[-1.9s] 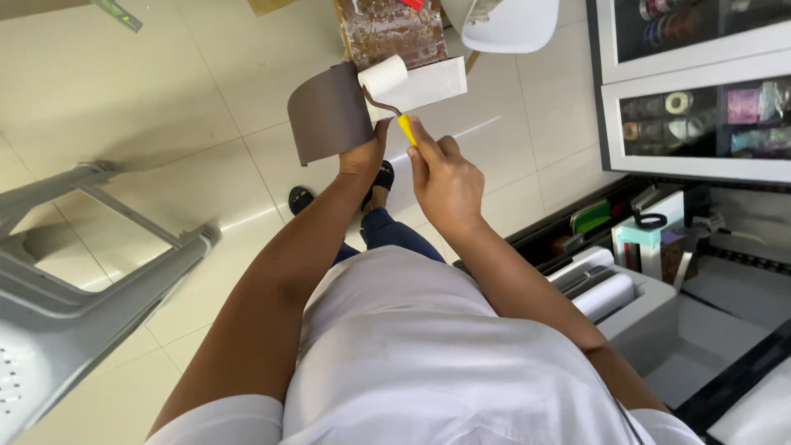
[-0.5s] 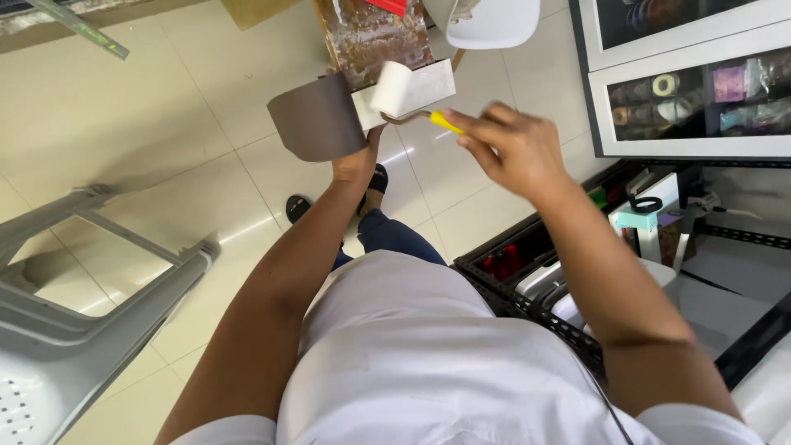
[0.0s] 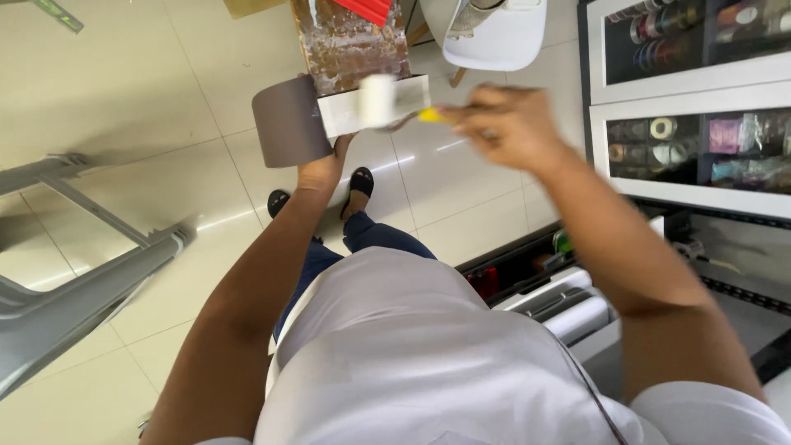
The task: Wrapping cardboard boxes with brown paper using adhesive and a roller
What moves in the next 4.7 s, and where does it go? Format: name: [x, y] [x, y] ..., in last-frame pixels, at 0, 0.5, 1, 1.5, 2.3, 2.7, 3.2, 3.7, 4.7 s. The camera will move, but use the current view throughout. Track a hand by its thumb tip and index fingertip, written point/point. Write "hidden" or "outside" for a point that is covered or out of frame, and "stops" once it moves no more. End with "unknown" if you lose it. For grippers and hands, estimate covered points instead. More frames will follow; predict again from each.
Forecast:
small paint roller with yellow handle: [393, 111] [409, 118] [476, 74] outside hidden hidden hidden hidden hidden
brown paper sheet: [290, 122] [285, 119] [289, 121] [289, 123] [141, 68] [484, 45] [402, 85] [399, 89] [344, 107]
red plastic squeegee: [366, 9] [366, 9] [366, 9] [366, 9] [366, 9] [366, 9] [366, 9] [366, 9] outside
left hand: [339, 137]/[314, 114] [347, 136]/[310, 110] [354, 133]/[315, 114] [359, 132]/[310, 112] [389, 86]/[330, 80] [411, 110]/[405, 77] [316, 112]/[317, 109] [322, 117]/[319, 114] [309, 123]/[302, 121]
right hand: [455, 122]/[439, 115] [472, 120]/[457, 117] [519, 79]/[505, 73] outside [370, 150]/[336, 53] [453, 76]/[452, 66] [450, 81]/[463, 87] [455, 79]/[459, 93] outside

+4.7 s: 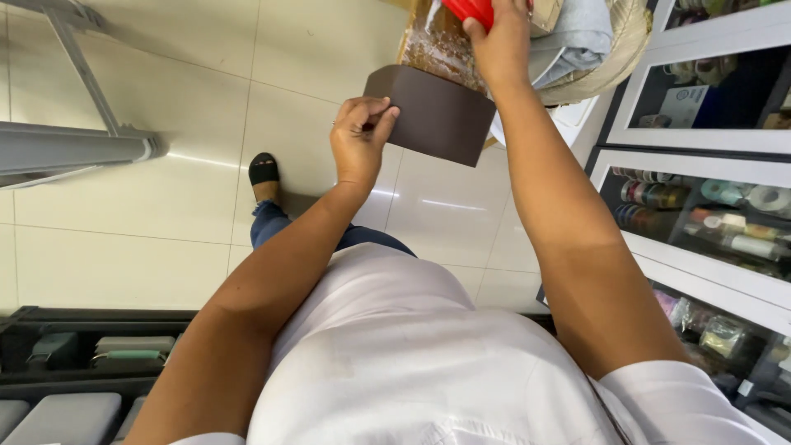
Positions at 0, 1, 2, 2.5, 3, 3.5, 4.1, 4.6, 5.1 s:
brown paper sheet: [433, 115] [422, 132] [446, 105] [448, 109] [433, 121] [444, 114] [446, 115] [449, 115] [460, 118]
red plastic squeegee: [468, 10] hidden [397, 126] [401, 123] [406, 80] [460, 105] [472, 128] [447, 123] [422, 114]
left hand: [395, 111]/[390, 106] [405, 123]/[360, 86] [415, 96]/[389, 80] [416, 89]/[392, 76] [420, 61]/[397, 67] [407, 126]/[396, 101] [404, 134]/[394, 95] stops
right hand: [467, 20]/outside [399, 66]/[398, 59] [412, 118]/[410, 113] [416, 122]/[417, 117] [424, 97]/[422, 86] [459, 121]/[482, 104] [463, 144]/[482, 129] [452, 142]/[470, 130] [427, 134]/[442, 119]

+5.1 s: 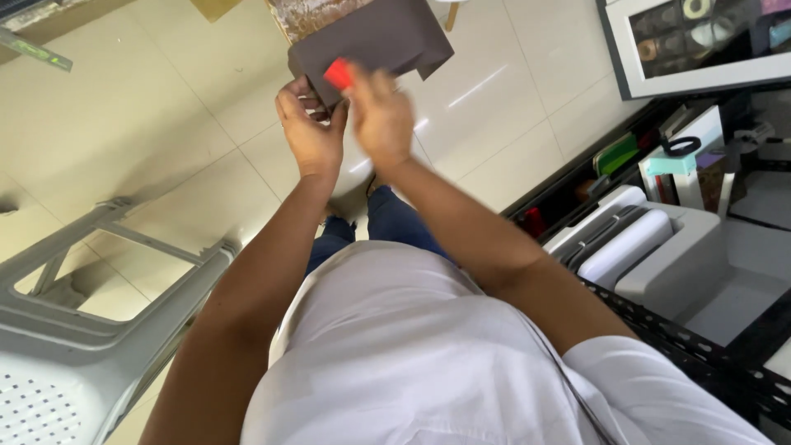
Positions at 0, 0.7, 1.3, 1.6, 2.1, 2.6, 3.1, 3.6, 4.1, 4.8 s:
brown paper sheet: [371, 44] [373, 44] [367, 41] [372, 35] [359, 58] [366, 51] [359, 48] [363, 46] [342, 61] [361, 55]
red plastic squeegee: [340, 74] [315, 74] [450, 20] [422, 101] [401, 118] [438, 33] [391, 13] [399, 40] [347, 28] [307, 55]
left hand: [337, 105]/[305, 85] [339, 102]/[310, 87] [344, 103]/[304, 81] [362, 85]/[362, 67] [385, 41]/[417, 31] [399, 45]/[397, 12] [379, 80]/[379, 45] [382, 84]/[363, 38] [364, 88]/[281, 62] [363, 90]/[284, 74]
right hand: [357, 88]/[356, 62] [342, 85]/[340, 52] [456, 40]/[460, 12] [421, 109]/[426, 71] [403, 122]/[412, 73] [449, 36]/[441, 30] [406, 13]/[398, 7] [407, 26]/[396, 26] [362, 24]/[352, 17] [323, 51]/[311, 48]

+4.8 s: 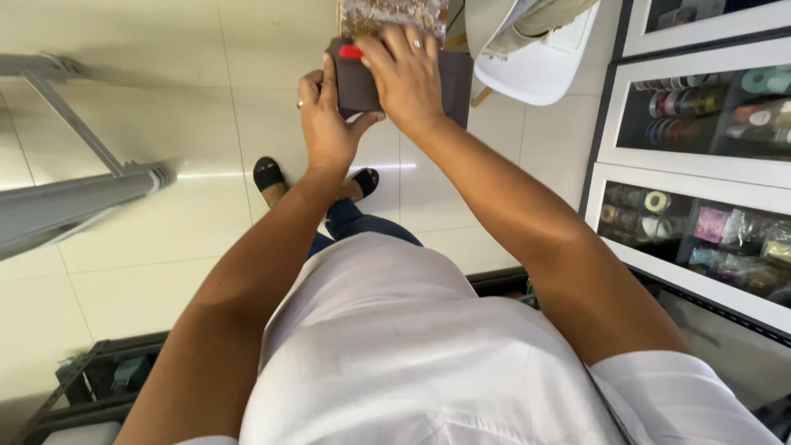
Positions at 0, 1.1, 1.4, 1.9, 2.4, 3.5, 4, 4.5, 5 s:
red plastic squeegee: [352, 52] [339, 55] [446, 77] [395, 81] [386, 95] [375, 86] [460, 106] [447, 97] [358, 93]
left hand: [382, 111]/[320, 54] [382, 113]/[319, 54] [379, 114]/[316, 53] [368, 112]/[319, 55] [365, 116]/[323, 56] [324, 124]/[333, 66] [365, 106]/[331, 53] [382, 117]/[388, 78] [357, 114]/[317, 41]
right hand: [368, 58]/[359, 49] [356, 62]/[345, 41] [438, 86]/[451, 56] [405, 99]/[419, 72] [391, 113]/[408, 86] [383, 107]/[394, 78] [452, 116]/[474, 98] [439, 114]/[459, 92] [372, 116]/[381, 85]

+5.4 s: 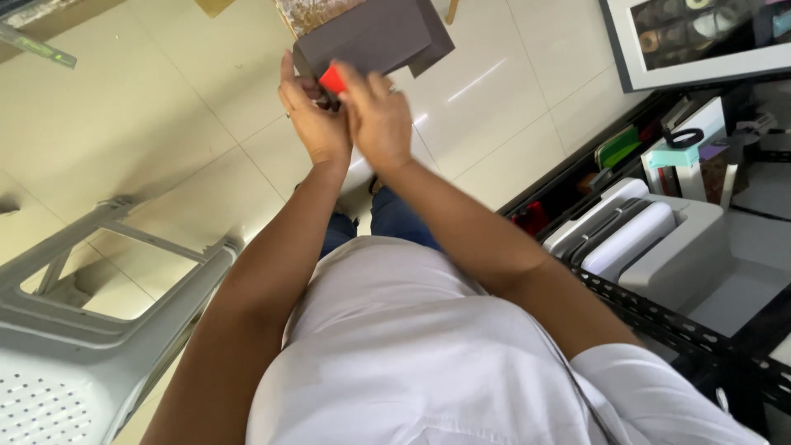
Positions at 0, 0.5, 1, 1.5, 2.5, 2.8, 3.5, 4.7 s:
brown paper sheet: [371, 42] [365, 47] [366, 44] [381, 30] [368, 37] [370, 42] [368, 46] [373, 31]
red plastic squeegee: [332, 79] [403, 37] [382, 14] [311, 52] [324, 55] [312, 59] [312, 52] [330, 71]
left hand: [339, 89]/[283, 57] [357, 93]/[288, 57] [337, 86]/[292, 54] [311, 81]/[290, 51] [355, 89]/[283, 59] [353, 90]/[283, 62] [350, 93]/[284, 64] [333, 87]/[282, 58]
right hand: [353, 88]/[346, 61] [406, 56]/[404, 31] [393, 36]/[395, 6] [320, 76]/[326, 27] [359, 41]/[322, 42] [342, 55]/[312, 50] [343, 51]/[314, 34] [350, 81]/[342, 48]

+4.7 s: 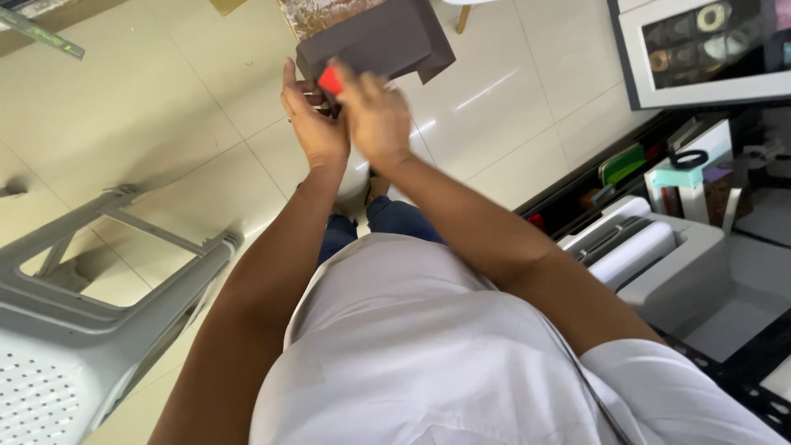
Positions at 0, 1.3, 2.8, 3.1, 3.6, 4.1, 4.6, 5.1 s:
brown paper sheet: [376, 44] [365, 47] [373, 44] [370, 43] [357, 53] [344, 58] [367, 51] [362, 54]
red plastic squeegee: [331, 80] [423, 76] [414, 55] [395, 4] [351, 29] [326, 9] [313, 58] [337, 49]
left hand: [334, 95]/[286, 65] [385, 83]/[377, 58] [384, 67]/[382, 58] [368, 79]/[365, 59] [354, 79]/[345, 62] [361, 85]/[303, 58] [333, 95]/[280, 64] [340, 100]/[281, 64]
right hand: [350, 90]/[344, 59] [419, 75]/[421, 51] [436, 38]/[413, 36] [404, 9]/outside [364, 26]/[347, 12] [346, 25]/outside [332, 64]/[320, 22] [360, 60]/[345, 17]

